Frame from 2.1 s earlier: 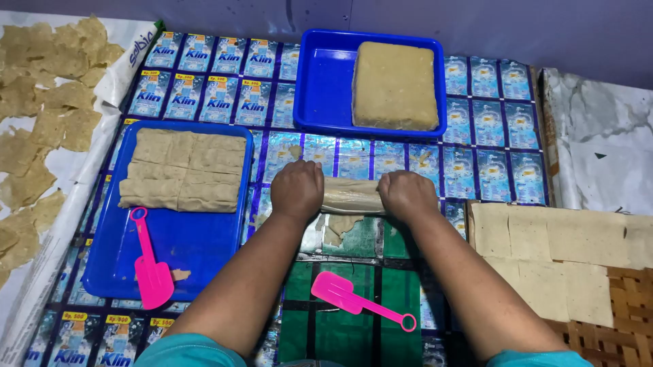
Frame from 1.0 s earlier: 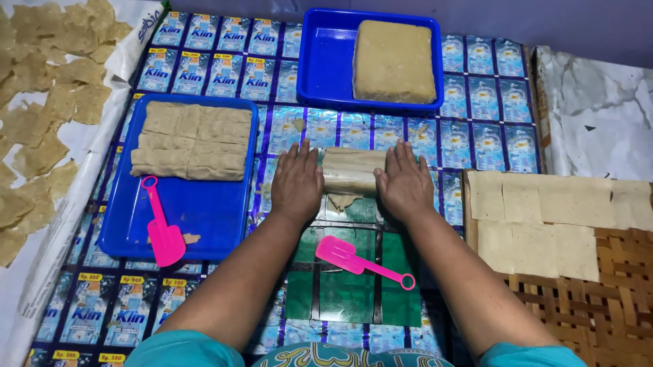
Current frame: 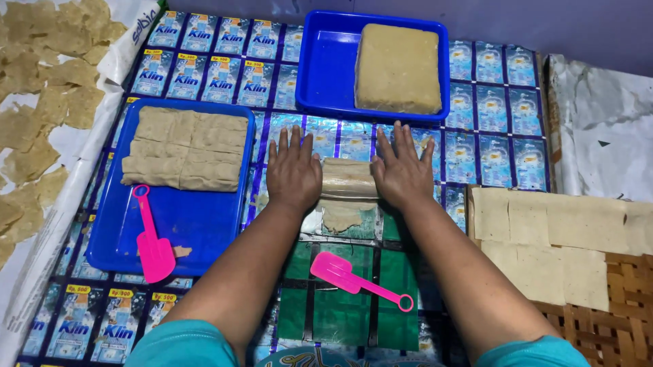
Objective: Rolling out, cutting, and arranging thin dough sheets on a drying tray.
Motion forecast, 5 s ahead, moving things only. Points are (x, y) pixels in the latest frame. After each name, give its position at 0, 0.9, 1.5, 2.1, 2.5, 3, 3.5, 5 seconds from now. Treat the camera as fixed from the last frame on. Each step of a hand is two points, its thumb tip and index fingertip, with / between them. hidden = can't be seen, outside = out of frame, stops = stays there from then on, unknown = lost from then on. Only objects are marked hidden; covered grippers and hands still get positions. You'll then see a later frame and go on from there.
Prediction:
pale pipe rolling pin: (347, 181) (348, 194) (345, 197) (433, 177) (433, 178) (431, 179) (427, 173) (349, 188)
thin rolled dough sheet: (345, 204) (345, 204) (345, 204) (361, 192) (365, 195) (369, 194) (370, 190) (336, 184)
left hand: (316, 157)/(309, 136) (319, 183)/(314, 163) (314, 218)/(300, 191) (338, 210)/(338, 209) (339, 236)/(340, 235) (346, 227)/(350, 227) (358, 199)/(355, 188) (313, 166)/(310, 138)
right hand: (375, 157)/(381, 131) (373, 181)/(388, 155) (381, 222)/(391, 191) (429, 221)/(453, 202) (431, 223)/(454, 204) (431, 223)/(454, 206) (426, 226)/(452, 201) (373, 167)/(381, 145)

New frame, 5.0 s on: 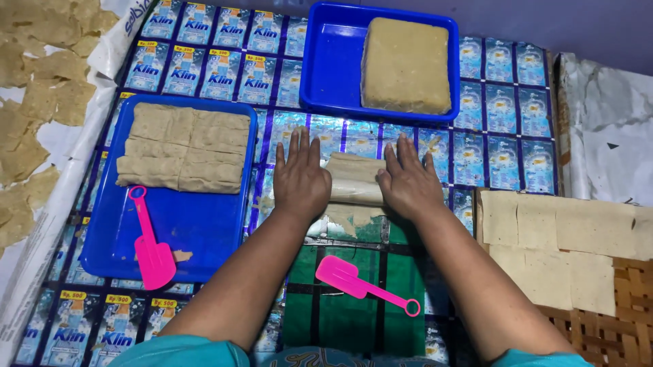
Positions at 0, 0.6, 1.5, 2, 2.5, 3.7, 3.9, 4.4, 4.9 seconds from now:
pale pipe rolling pin: (355, 192) (351, 217) (359, 174) (358, 175) (351, 197) (358, 164) (355, 175) (334, 212) (281, 183)
pink plastic spatula: (360, 284) (360, 284) (360, 284) (360, 284) (360, 284) (360, 284) (360, 284) (345, 277) (366, 266)
left hand: (319, 169)/(316, 140) (317, 209)/(312, 182) (313, 133)/(307, 103) (315, 141)/(312, 108) (314, 188)/(308, 164) (327, 124)/(313, 96) (322, 147)/(314, 118) (308, 237)/(289, 214) (288, 231)/(258, 204)
right hand: (380, 171)/(388, 148) (378, 210)/(392, 177) (405, 138)/(412, 106) (398, 146)/(401, 114) (388, 193)/(401, 166) (386, 128)/(399, 103) (384, 149)/(396, 122) (351, 279)/(363, 254) (370, 290)/(378, 284)

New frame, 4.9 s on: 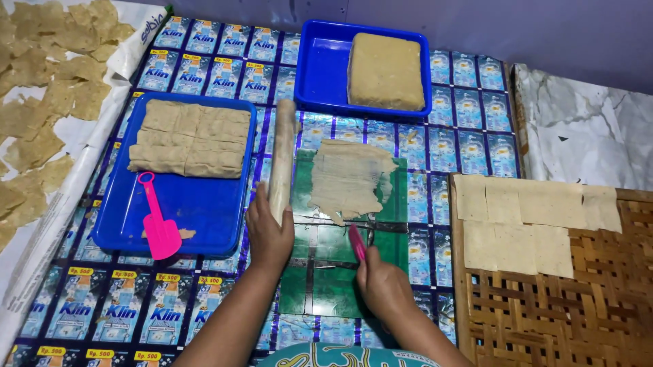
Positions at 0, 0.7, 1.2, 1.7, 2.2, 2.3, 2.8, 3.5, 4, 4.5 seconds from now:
pale pipe rolling pin: (282, 166) (287, 160) (286, 157) (287, 155) (285, 157) (285, 157) (284, 155) (287, 152) (289, 157) (290, 157)
pink plastic spatula: (359, 249) (375, 220) (374, 194) (377, 159) (331, 209) (330, 210) (326, 197) (333, 156) (426, 163) (424, 170)
left hand: (288, 211)/(261, 185) (293, 207)/(293, 188) (293, 205)/(294, 185) (293, 203)/(294, 184) (294, 206)/(293, 186) (294, 206)/(294, 187) (293, 205)/(292, 185) (295, 203)/(296, 183) (295, 206)/(296, 186) (297, 207)/(298, 187)
right hand: (364, 265)/(371, 259) (374, 229)/(380, 231) (375, 204)/(381, 206) (378, 171)/(384, 173) (332, 225)/(341, 220) (330, 226)/(339, 221) (328, 213)/(337, 208) (336, 168)/(345, 167) (429, 174)/(435, 172) (434, 174)/(434, 174)

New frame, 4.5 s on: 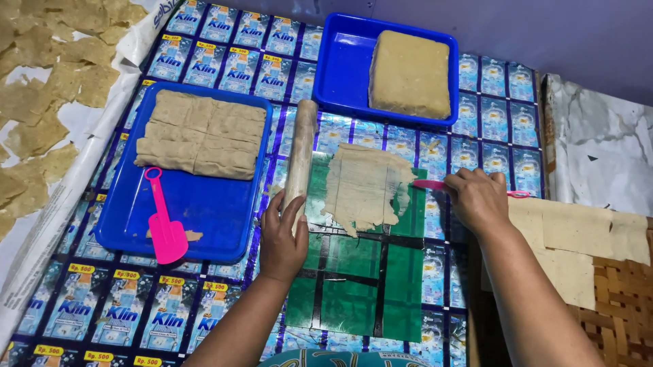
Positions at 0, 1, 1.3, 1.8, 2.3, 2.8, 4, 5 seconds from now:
pink plastic spatula: (439, 186) (382, 174) (354, 170) (404, 204) (409, 213) (384, 210) (402, 237) (403, 238)
right hand: (449, 190)/(448, 190) (392, 177)/(395, 178) (364, 175)/(367, 174) (418, 208)/(419, 211) (424, 217)/(424, 222) (397, 213)/(399, 215) (409, 251)/(400, 237) (400, 250)/(399, 258)

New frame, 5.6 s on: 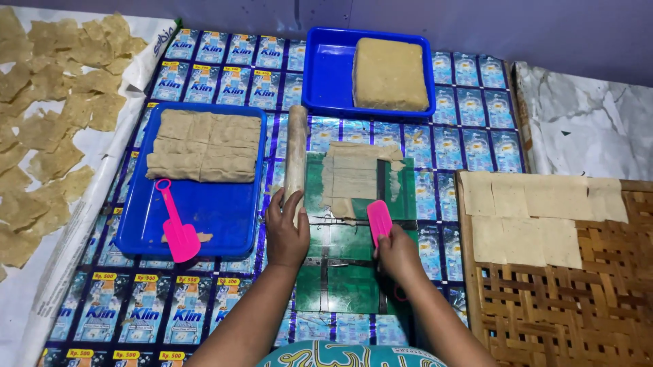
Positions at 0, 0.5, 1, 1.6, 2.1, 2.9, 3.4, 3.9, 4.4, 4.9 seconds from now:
pink plastic spatula: (381, 224) (325, 226) (391, 190) (399, 186) (347, 183) (384, 190) (377, 198) stops
cut dough square: (354, 183) (354, 183) (354, 183) (361, 183) (351, 180) (347, 183) (415, 227) (583, 231) (593, 240) (595, 246)
left hand: (302, 210)/(303, 193) (298, 212)/(302, 195) (305, 213)/(318, 186) (340, 181)/(349, 166) (324, 163)/(351, 174) (346, 174)/(351, 169) (400, 217)/(406, 202) (392, 239)/(388, 213) stops
right hand: (376, 241)/(381, 244) (335, 243)/(339, 243) (381, 201)/(387, 209) (395, 196)/(391, 205) (356, 209)/(354, 205) (379, 203)/(373, 203) (448, 233)/(441, 226) (621, 238)/(615, 231) (618, 256)/(616, 251) (621, 263)/(617, 258)

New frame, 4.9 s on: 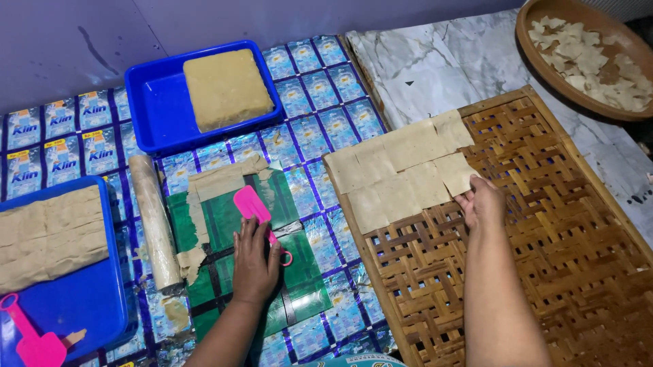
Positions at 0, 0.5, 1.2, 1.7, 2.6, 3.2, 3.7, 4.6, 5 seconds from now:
pale pipe rolling pin: (155, 223) (155, 223) (155, 223) (155, 223) (145, 216) (210, 196) (215, 190) (216, 198) (218, 210)
pink plastic spatula: (256, 211) (256, 211) (284, 179) (265, 158) (249, 255) (257, 250) stops
thin rolled dough sheet: (221, 178) (221, 178) (221, 178) (229, 177) (204, 259) stops
left hand: (279, 245)/(265, 223) (258, 240)/(257, 221) (193, 219)/(192, 197) (205, 179)/(211, 170) (179, 231)/(133, 206) (201, 218)/(202, 187) (174, 185)/(174, 191) (172, 200)/(164, 186) (178, 217)/(170, 198)
right hand: (473, 180)/(474, 177) (436, 204)/(441, 192) (301, 198)/(301, 187) (279, 162)/(285, 161) (254, 259)/(252, 243) (224, 168)/(239, 168) (234, 158)/(250, 164) (244, 172)/(244, 155) (248, 189)/(249, 166)

